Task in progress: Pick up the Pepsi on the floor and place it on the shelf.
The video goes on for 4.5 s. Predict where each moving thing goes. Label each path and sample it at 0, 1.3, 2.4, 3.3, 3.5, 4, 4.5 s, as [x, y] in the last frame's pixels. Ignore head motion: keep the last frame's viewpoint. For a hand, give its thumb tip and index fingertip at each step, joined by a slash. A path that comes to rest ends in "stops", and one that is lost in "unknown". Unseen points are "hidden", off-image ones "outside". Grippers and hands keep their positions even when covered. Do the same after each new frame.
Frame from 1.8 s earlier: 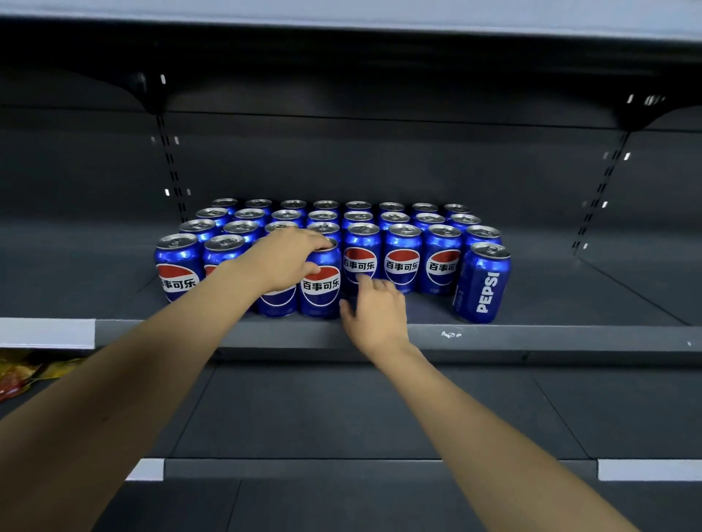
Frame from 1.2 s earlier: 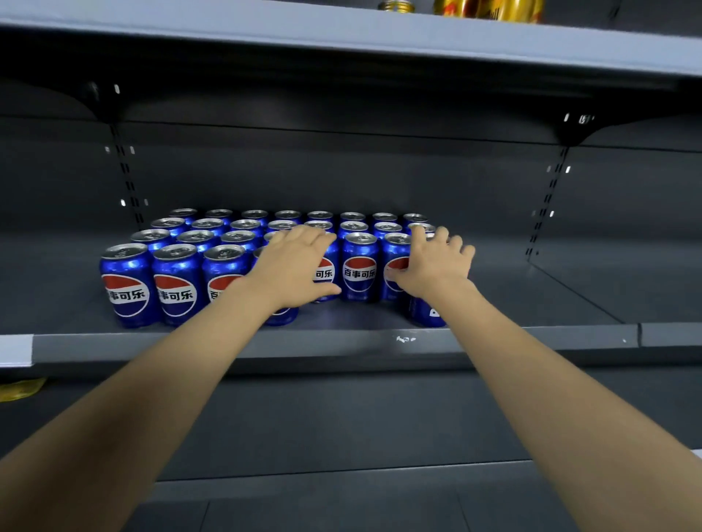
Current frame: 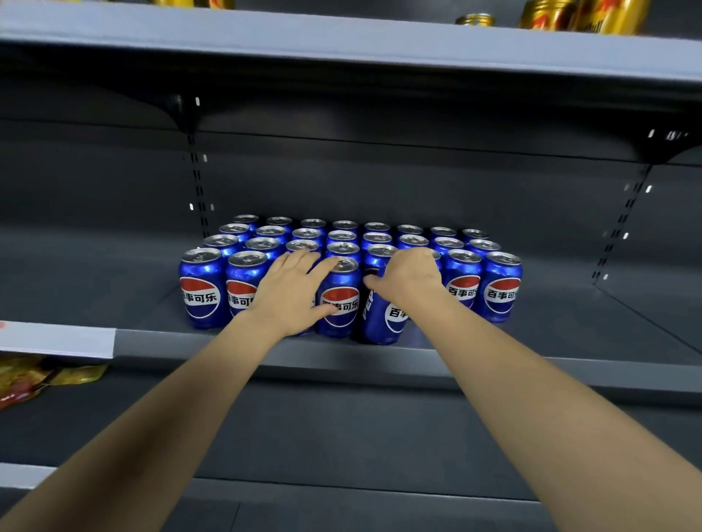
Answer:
left hand: [340, 300]/[338, 247] [324, 291]/[306, 249] [377, 348]/[362, 295] outside outside outside outside
right hand: [365, 268]/[400, 277] [359, 296]/[398, 250] [390, 358]/[425, 313] outside outside outside outside

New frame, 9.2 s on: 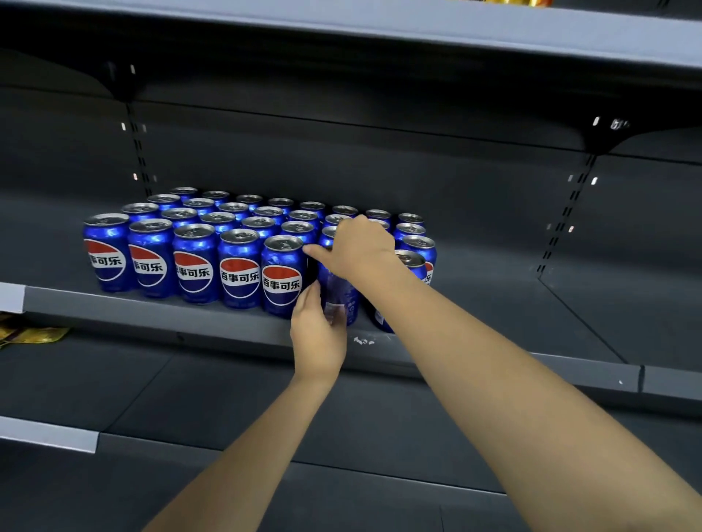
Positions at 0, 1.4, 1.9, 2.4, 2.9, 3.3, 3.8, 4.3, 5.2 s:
blue Pepsi can: [399, 292] [399, 292] [399, 292] [404, 293] [386, 294] [379, 291] [373, 287] stops
left hand: [334, 304]/[328, 283] [332, 300]/[308, 296] [337, 297]/[311, 300] [399, 311]/[369, 294] [393, 315]/[358, 310] [389, 306]/[349, 304] [372, 302]/[338, 310] [378, 306]/[340, 311] [371, 304]/[338, 314]
right hand: [307, 244]/[346, 241] [313, 256]/[333, 248] [323, 251]/[331, 227] [385, 284]/[384, 245] [361, 279]/[379, 253] [349, 246]/[387, 242] [369, 284]/[381, 252] [364, 275]/[386, 250] [366, 283]/[392, 251]

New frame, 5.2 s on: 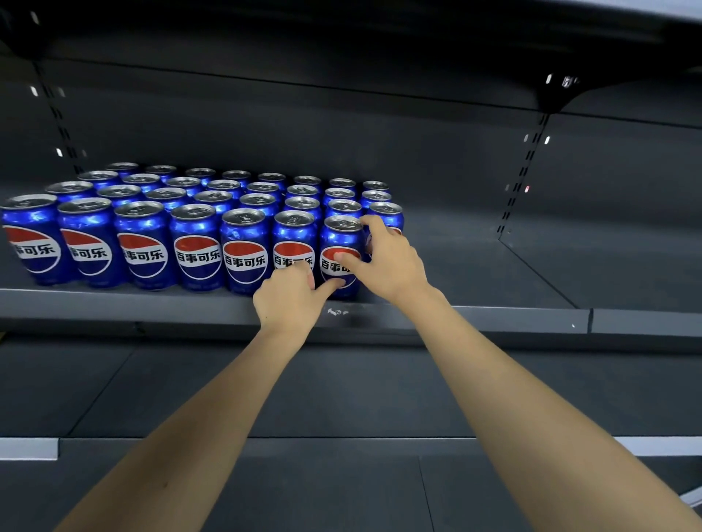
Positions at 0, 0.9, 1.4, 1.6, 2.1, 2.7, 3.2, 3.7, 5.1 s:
left hand: [342, 274]/[309, 288] [300, 283]/[278, 302] [217, 266]/[195, 283] [183, 255]/[166, 251] [128, 269]/[106, 227] [73, 237]/[59, 185] [104, 246]/[83, 187] [115, 235]/[99, 176] [81, 191]/[65, 191]
right hand: [335, 253]/[359, 219] [319, 255]/[356, 190] [251, 256]/[279, 208] [228, 252]/[264, 210] [188, 258]/[211, 206] [126, 251]/[153, 189] [130, 248]/[172, 206] [78, 209]/[140, 194] [103, 189]/[128, 180]

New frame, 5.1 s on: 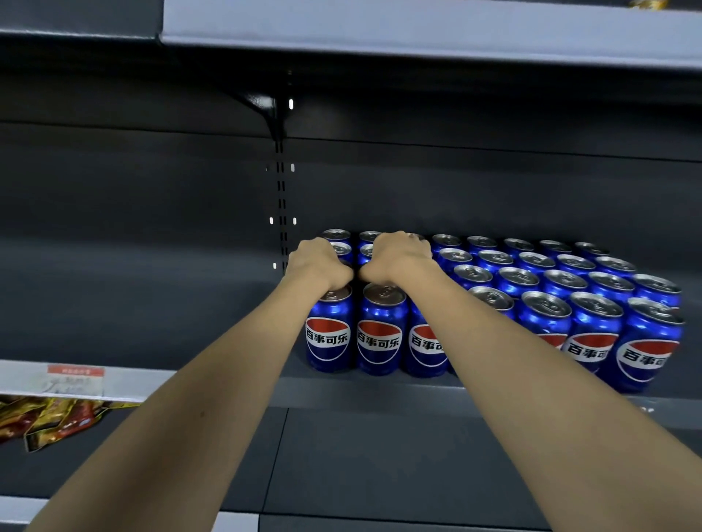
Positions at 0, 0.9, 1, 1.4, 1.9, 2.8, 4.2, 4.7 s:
left hand: [347, 271]/[328, 270] [401, 253]/[377, 252] [426, 253]/[395, 247] [454, 278]/[421, 276] [449, 281]/[427, 275] [451, 282]/[427, 268] [533, 282]/[517, 276] [565, 266]/[539, 250]
right hand: [367, 269]/[378, 256] [417, 261]/[441, 265] [435, 265]/[454, 256] [452, 283]/[480, 279] [457, 282]/[482, 276] [449, 273]/[481, 273] [540, 271]/[576, 285] [614, 265]/[610, 268]

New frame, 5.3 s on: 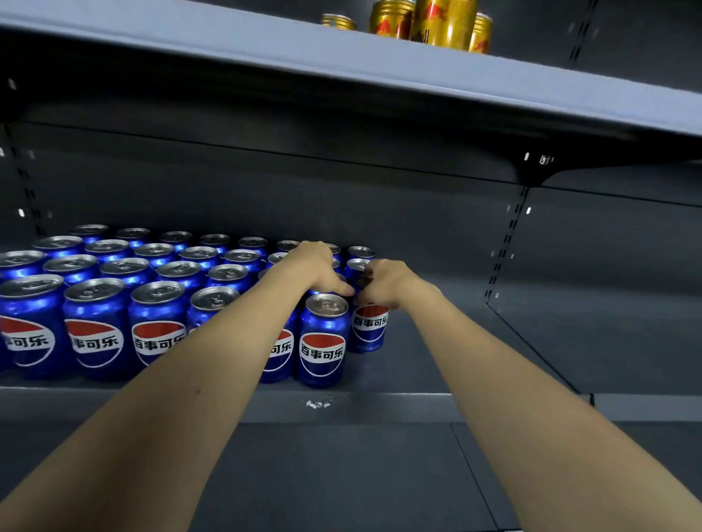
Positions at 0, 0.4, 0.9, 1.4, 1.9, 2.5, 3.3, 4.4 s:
left hand: [355, 290]/[327, 270] [346, 296]/[323, 263] [342, 296]/[328, 250] [338, 297]/[333, 249] [327, 261]/[320, 243] [226, 271]/[218, 271] [167, 332]/[175, 270] [162, 321]/[176, 283]
right hand: [354, 302]/[356, 278] [348, 300]/[359, 275] [344, 300]/[358, 275] [345, 298]/[361, 279] [346, 266]/[360, 255] [248, 281]/[272, 285] [204, 339]/[215, 285] [192, 337]/[210, 285]

